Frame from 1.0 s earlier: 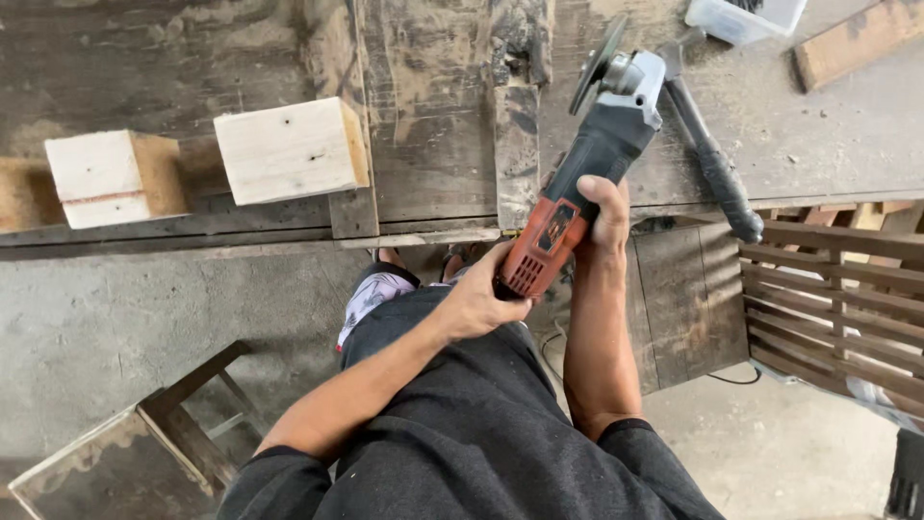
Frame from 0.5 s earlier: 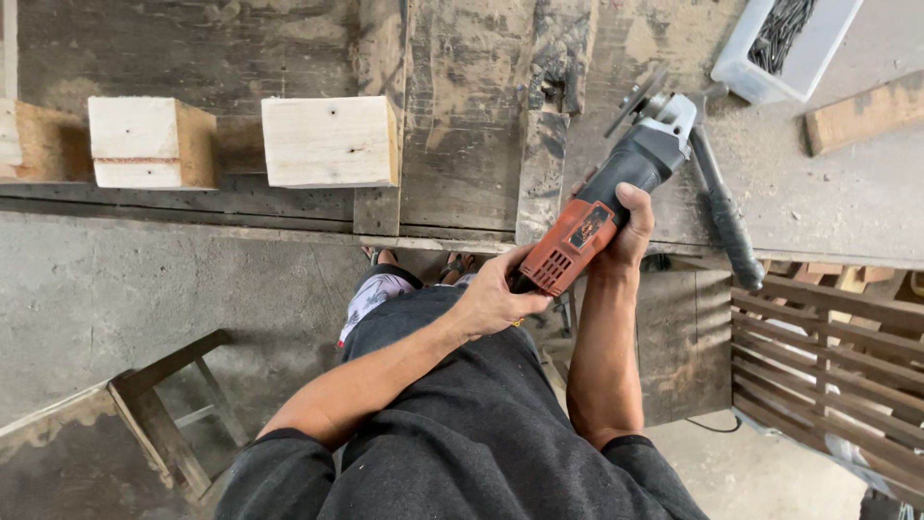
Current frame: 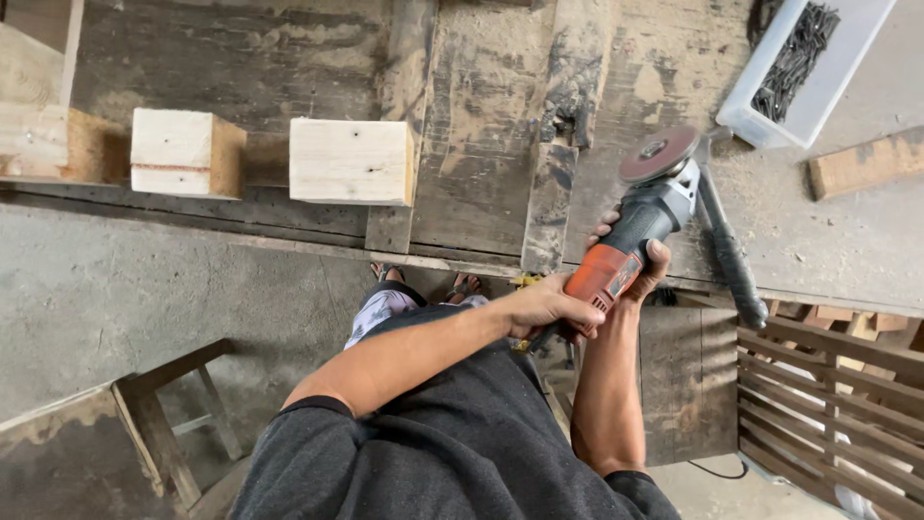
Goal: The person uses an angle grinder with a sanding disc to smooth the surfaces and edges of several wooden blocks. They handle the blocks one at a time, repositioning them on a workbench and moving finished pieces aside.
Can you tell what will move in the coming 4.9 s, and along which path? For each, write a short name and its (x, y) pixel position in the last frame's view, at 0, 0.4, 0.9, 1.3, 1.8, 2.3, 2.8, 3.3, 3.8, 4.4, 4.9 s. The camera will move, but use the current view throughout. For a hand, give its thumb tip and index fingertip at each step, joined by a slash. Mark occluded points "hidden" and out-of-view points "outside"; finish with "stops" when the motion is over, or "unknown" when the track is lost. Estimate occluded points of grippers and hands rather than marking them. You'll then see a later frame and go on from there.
red and black angle grinder: (632, 234) (636, 232) (618, 205) (590, 194) (545, 177) stops
pale wooden plank with three blocks: (188, 155) (188, 155) (188, 155) (188, 155) (188, 155) (217, 161) (247, 135) (260, 141) (244, 162) (240, 179) (189, 144)
left hand: (598, 316)/(604, 293) (610, 330)/(586, 283) (607, 280)/(587, 252) (462, 254)/(461, 245) (128, 218)/(120, 218) (8, 154)/(37, 150) (20, 146)/(78, 137) (97, 172)/(95, 154) (53, 219)/(46, 212) (91, 271)/(88, 257) (122, 337)/(134, 312)
right hand: (654, 242)/(620, 209) (609, 250)/(610, 241) (579, 204)/(611, 180) unknown

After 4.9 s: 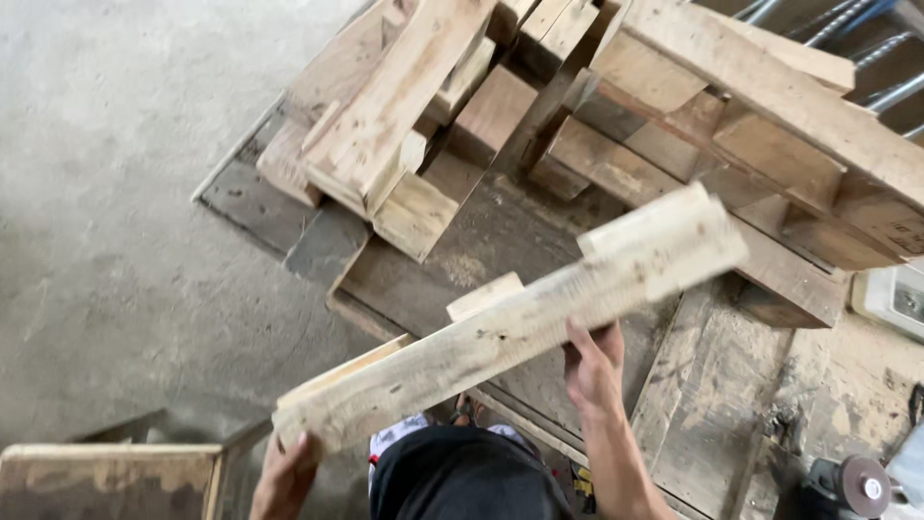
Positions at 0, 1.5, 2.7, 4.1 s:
pale wooden plank with three blocks: (513, 326) (512, 83) (521, 129) (521, 129)
brown wooden plank with three blocks: (791, 113) (791, 113) (787, 123) (643, 363)
left hand: (305, 430)/(307, 397) (410, 251)/(389, 235) (336, 402)/(337, 405) (489, 248)/(470, 223)
right hand: (572, 318)/(586, 288) (458, 178)/(500, 153) (890, 133)/(847, 132) (678, 429)/(651, 404)

